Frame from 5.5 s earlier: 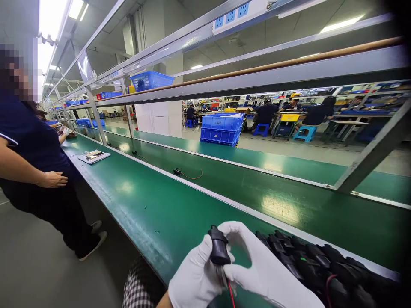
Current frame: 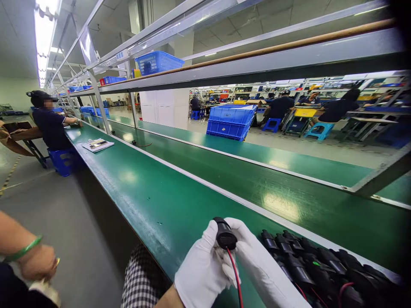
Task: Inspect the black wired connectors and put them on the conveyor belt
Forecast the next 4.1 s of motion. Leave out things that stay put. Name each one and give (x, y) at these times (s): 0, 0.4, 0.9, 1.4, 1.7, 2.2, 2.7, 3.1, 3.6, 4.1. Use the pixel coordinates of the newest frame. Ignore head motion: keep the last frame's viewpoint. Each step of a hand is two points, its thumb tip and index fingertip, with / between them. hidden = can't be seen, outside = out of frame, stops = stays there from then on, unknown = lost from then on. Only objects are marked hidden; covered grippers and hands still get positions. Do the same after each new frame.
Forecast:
black wired connector: (225, 234) (223, 249) (228, 260) (229, 262) (229, 254) (208, 239) (235, 182) (246, 159) (235, 173) (186, 165)
left hand: (217, 221)/(233, 234) (236, 263)/(235, 252) (236, 268)/(236, 272) (230, 266)/(237, 261) (233, 268)/(228, 244) (199, 228)/(223, 256) unknown
right hand: (233, 235)/(219, 226) (225, 270)/(223, 229) (223, 279)/(223, 236) (221, 273)/(219, 234) (227, 265)/(221, 236) (231, 238)/(215, 235) unknown

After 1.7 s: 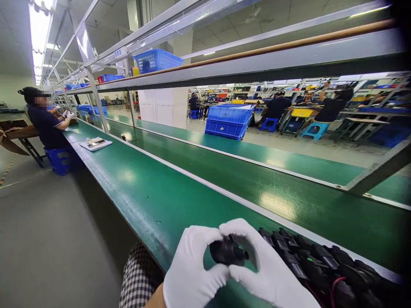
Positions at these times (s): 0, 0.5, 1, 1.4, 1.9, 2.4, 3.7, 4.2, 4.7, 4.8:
black wired connector: (228, 252) (207, 237) (234, 181) (244, 158) (234, 172) (185, 163) stops
black wired connector: hidden hidden hidden (283, 286) (283, 286) hidden (223, 250) (220, 240) (223, 237) (218, 241)
left hand: (231, 265)/(226, 242) (198, 227)/(221, 254) unknown
right hand: (225, 262)/(220, 234) (229, 236)/(214, 233) unknown

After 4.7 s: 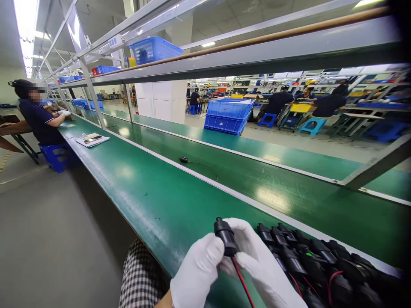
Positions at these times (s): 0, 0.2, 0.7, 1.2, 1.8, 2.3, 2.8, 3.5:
black wired connector: (225, 237) (220, 241) (228, 255) (219, 235) (222, 241) (253, 171) (236, 172) (236, 172)
black wired connector: (265, 234) (265, 234) (265, 234) (265, 234) (265, 234) (265, 234) (267, 230) (237, 243)
left hand: (223, 238)/(237, 248) (229, 259)/(226, 246) (229, 263)/(237, 245) (222, 248)/(217, 242) (207, 233)/(226, 271) (195, 243)/(196, 239) (196, 243)/(196, 239) (225, 241)/(241, 256)
right hand: (236, 248)/(223, 228) (237, 269)/(228, 224) (232, 265)/(222, 232) (233, 233)/(225, 246) (225, 242)/(215, 236) (248, 166)/(253, 164) (270, 227)/(268, 216) (243, 256)/(226, 223)

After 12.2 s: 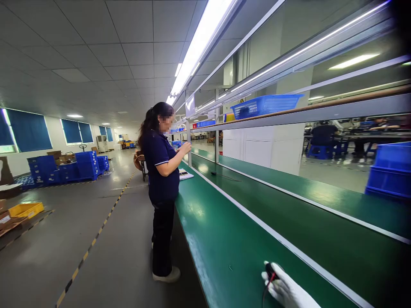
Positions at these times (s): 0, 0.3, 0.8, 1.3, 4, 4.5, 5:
black wired connector: (270, 272) (295, 304) hidden hidden hidden hidden (306, 152)
right hand: (261, 258)/(262, 263) outside/(274, 268) unknown

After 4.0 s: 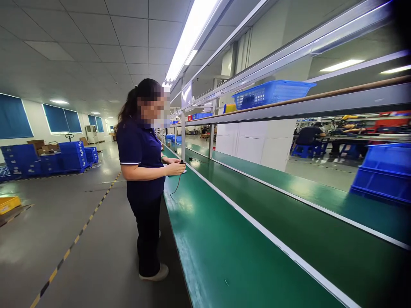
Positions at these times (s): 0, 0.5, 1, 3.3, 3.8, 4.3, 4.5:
black wired connector: (182, 163) (182, 163) (182, 163) hidden hidden hidden outside

